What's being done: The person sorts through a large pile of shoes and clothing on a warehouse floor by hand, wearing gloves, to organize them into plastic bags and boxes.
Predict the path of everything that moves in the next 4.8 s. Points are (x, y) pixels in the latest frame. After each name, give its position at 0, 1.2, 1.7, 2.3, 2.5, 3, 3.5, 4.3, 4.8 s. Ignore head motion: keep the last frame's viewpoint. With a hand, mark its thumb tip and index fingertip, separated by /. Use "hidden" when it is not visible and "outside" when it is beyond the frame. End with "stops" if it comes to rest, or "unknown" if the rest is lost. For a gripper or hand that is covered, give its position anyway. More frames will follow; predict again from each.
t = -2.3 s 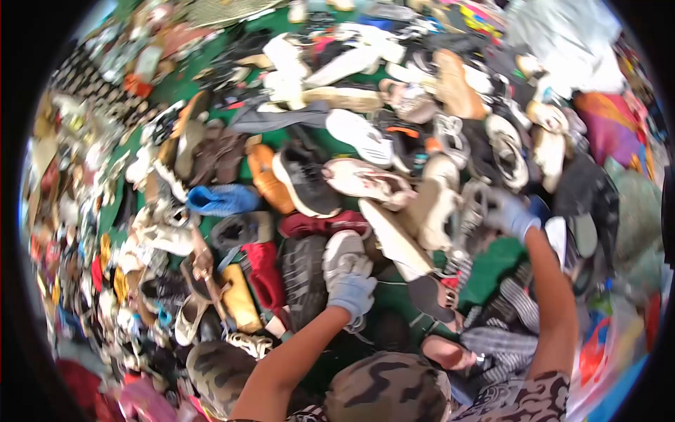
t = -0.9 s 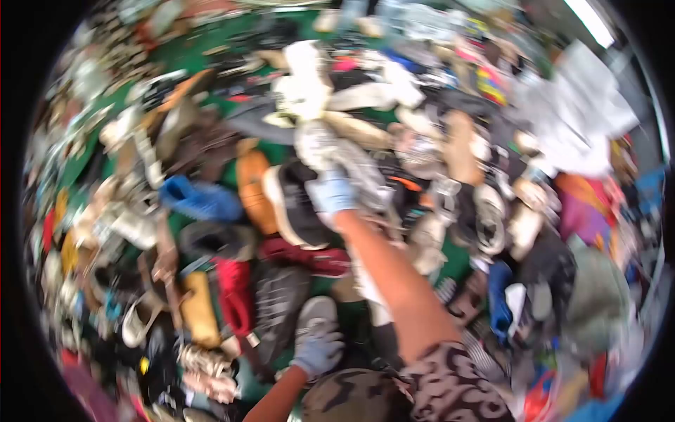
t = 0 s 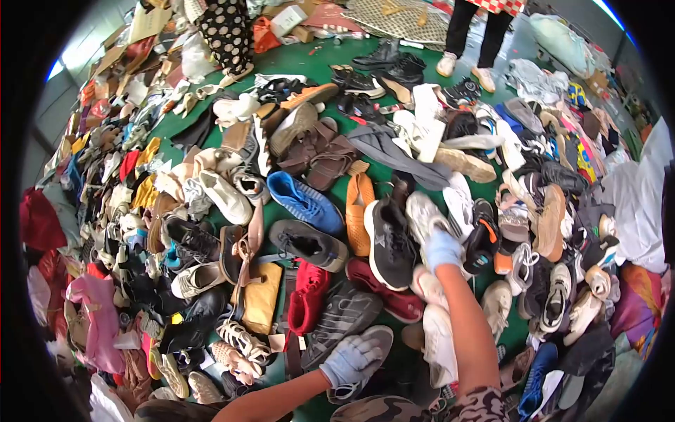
dark grey garment: (395, 154) (258, 299) (532, 254) hidden hidden hidden hidden hidden hidden
cream fabric strap: (418, 135) (344, 278) (478, 329) hidden hidden hidden hidden hidden hidden
grey sneaker with white laces: (362, 361) (352, 377) (352, 377) (350, 366) (349, 363) (404, 346) stops
black leather shoe: (195, 320) (195, 320) (195, 320) (195, 320) (195, 320) (197, 316) (206, 345) (209, 330) (209, 330)
white low-top shoe: (425, 103) (425, 103) (425, 103) (425, 103) (425, 103) (425, 103) (425, 103) (413, 135) (427, 135)
left hand: (375, 363)/(381, 352) (250, 312)/(280, 294) (388, 338)/(392, 309) (239, 386)/(253, 378) (228, 391)/(232, 376) (186, 335)/(170, 315) (181, 316)/(176, 304) (236, 273)/(225, 255) (251, 274)/(239, 253)
right hand: (428, 237)/(431, 237) (307, 332)/(311, 327) (533, 314)/(528, 304) (364, 392)/(383, 360) (360, 371)/(366, 346) (421, 345)/(420, 328) (437, 357)/(445, 340) (393, 176)/(401, 163) (425, 156)/(425, 144)

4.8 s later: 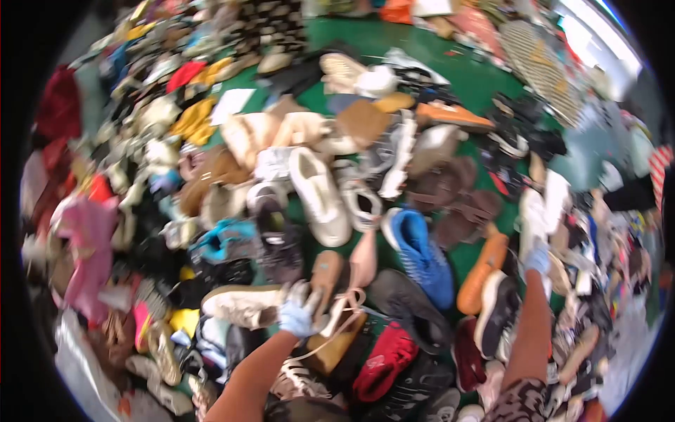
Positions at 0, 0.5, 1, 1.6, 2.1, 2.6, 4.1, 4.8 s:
white low-top shoe: (533, 219) (533, 229) (400, 239) (512, 219) (528, 226) stops
off-white slip-on sneaker: (320, 196) (320, 196) (320, 196) (320, 196) (314, 185) (334, 232) (327, 238) (327, 238)
peach cloth: (269, 134) (269, 134) (269, 134) (269, 134) (269, 134) (269, 134) outside hidden
black and white N-logo sneaker: (390, 153) (390, 153) (390, 153) (390, 153) (390, 153) (390, 153) (390, 153) (436, 191)
left hand: (327, 316)/(321, 289) (328, 316)/(321, 289) (326, 315)/(318, 288) (327, 316)/(318, 288) (328, 316)/(320, 288) (324, 328)/(322, 305) outside (421, 206)/(436, 202)
right hand: (533, 253)/(538, 240) (528, 260)/(534, 254) (428, 301)/(425, 300) (512, 271)/(520, 265) (315, 234)/(332, 206) (347, 261)/(362, 242) (337, 316)/(340, 309) (336, 317)/(339, 309)

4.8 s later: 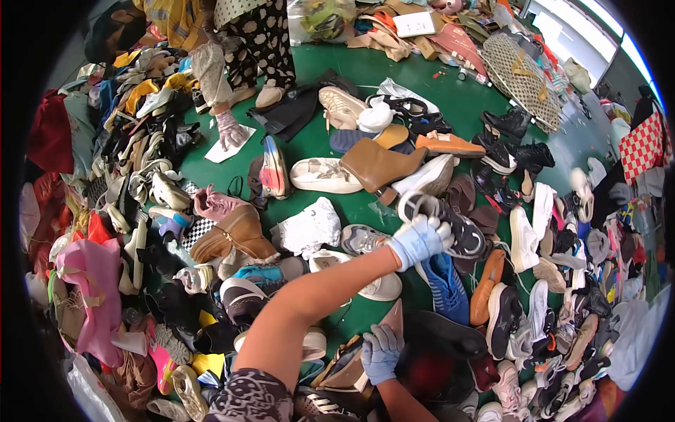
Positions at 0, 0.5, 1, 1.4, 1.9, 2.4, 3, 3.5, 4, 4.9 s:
black and white N-logo sneaker: (443, 224) (389, 214) (379, 208) stops
dark purple-grey running shoe: (243, 301) (243, 301) (243, 301) (370, 313) (360, 309) stops
crumpled black plastic bag: (240, 308) (240, 308) (240, 308) (240, 308) (228, 290) (216, 307) hidden hidden hidden hidden
small pale pink sneaker with grey sole: (171, 344) (171, 344) (171, 344) (171, 344) (171, 344) (171, 344) (171, 344) (169, 346) (226, 310) (239, 322)
left hand: (433, 240)/(445, 235) (379, 229)/(387, 200) (250, 371)/(218, 347) (332, 308)/(327, 304) (232, 306)/(208, 294) (201, 339)/(197, 327) (196, 379)/(187, 365) (178, 358)/(163, 356) (221, 349)/(227, 342) outside/(263, 414)
right hand: (365, 344)/(367, 337) (369, 341)/(370, 334) (366, 341)/(368, 335) (373, 355)/(383, 341) (371, 352)/(384, 337) (366, 356)/(380, 336) (515, 215)/(504, 211) (401, 418)/(391, 408) (393, 414)/(392, 406) outside

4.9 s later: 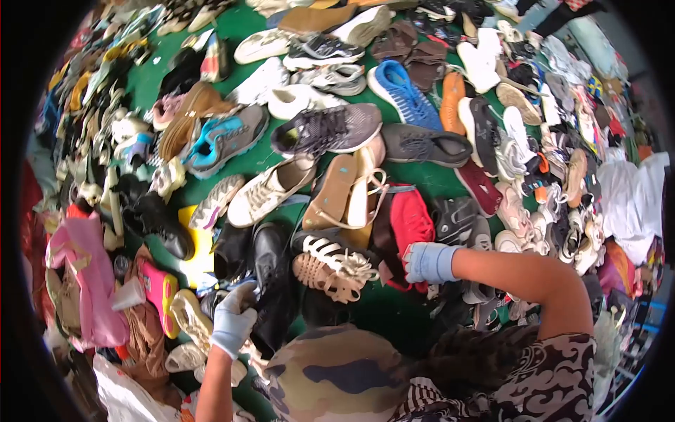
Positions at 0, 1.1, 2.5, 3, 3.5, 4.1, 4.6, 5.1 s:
dark sandal with rose-gold band and blue strap: hidden (304, 176) (329, 211) (322, 216) stops
white lace-up sneaker: (187, 357) (187, 357) (187, 357) (187, 357) (187, 357) (182, 366) (170, 358) (183, 204)
left hand: (254, 309)/(254, 282) (290, 196)/(293, 198) (306, 219)/(305, 205) (173, 321)/(165, 319) (192, 349)/(192, 355) (273, 345)/(258, 356) (192, 365)/(183, 372) (203, 254)/(182, 250)
right hand: (425, 278)/(418, 277) (383, 224)/(355, 198) (387, 221)/(371, 212) (379, 224)/(368, 217) (380, 226)/(366, 216) (381, 226)/(367, 216) (382, 227)/(367, 217) (408, 239)/(388, 229)

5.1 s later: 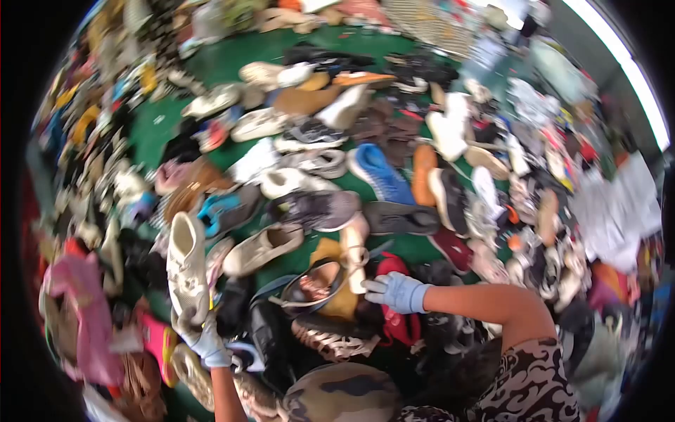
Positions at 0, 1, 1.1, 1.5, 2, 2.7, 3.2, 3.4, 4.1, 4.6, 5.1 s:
grey sneaker with white laces: hidden (434, 320) (433, 321) (435, 324) (450, 337) (445, 349) stops
white lace-up sneaker: (188, 268) (397, 216) (401, 264) (376, 322) (385, 404) (378, 395) (378, 395) (378, 395) (378, 395) (381, 394) (383, 407)
black and white strappy sandal: (340, 338) (340, 338) (340, 338) (340, 338) (340, 338) (340, 338) (328, 333) (352, 330) (363, 350) stops
left hand: (208, 315)/(190, 309) (442, 245)/(434, 226) (458, 285)/(441, 260) (447, 348)/(429, 329) outside outside outside outside outside outside outside
right hand: (389, 302)/(370, 295) (448, 358)/(443, 351) (449, 357)/(445, 350) (450, 354)/(445, 350) (455, 389)/(451, 373) outside (351, 360)/(346, 324) (353, 332)/(351, 325) outside (392, 402)/(386, 397) (392, 417)/(391, 406)

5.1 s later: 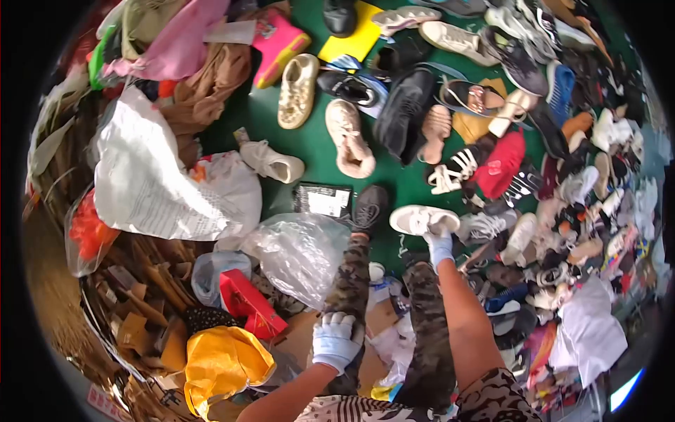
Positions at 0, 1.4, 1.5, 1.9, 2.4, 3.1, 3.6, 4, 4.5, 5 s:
white lace-up sneaker: (424, 220) (438, 208) stops
white lace-up sneaker: (272, 161) (272, 161) (272, 161) (273, 163) (332, 238) (567, 283) (579, 276) (573, 267) (574, 275) (562, 259)
left hand: (360, 329)/(353, 322) (358, 274)/(349, 264) (335, 230)/(324, 218) (294, 177)/(295, 173) (329, 287)/(328, 270) (503, 332)/(512, 329) (526, 328)/(535, 327) (536, 313)/(538, 309) (551, 304)/(554, 298) (455, 387)/(459, 379)
right hand: (424, 233)/(431, 225) (434, 359)/(442, 346) (439, 355)/(443, 346) (441, 352)/(444, 338) (435, 353)/(442, 341) (433, 355)/(436, 348) (445, 357)/(448, 351) (452, 355)/(455, 350) (453, 359)/(457, 354) (442, 331)/(449, 323)

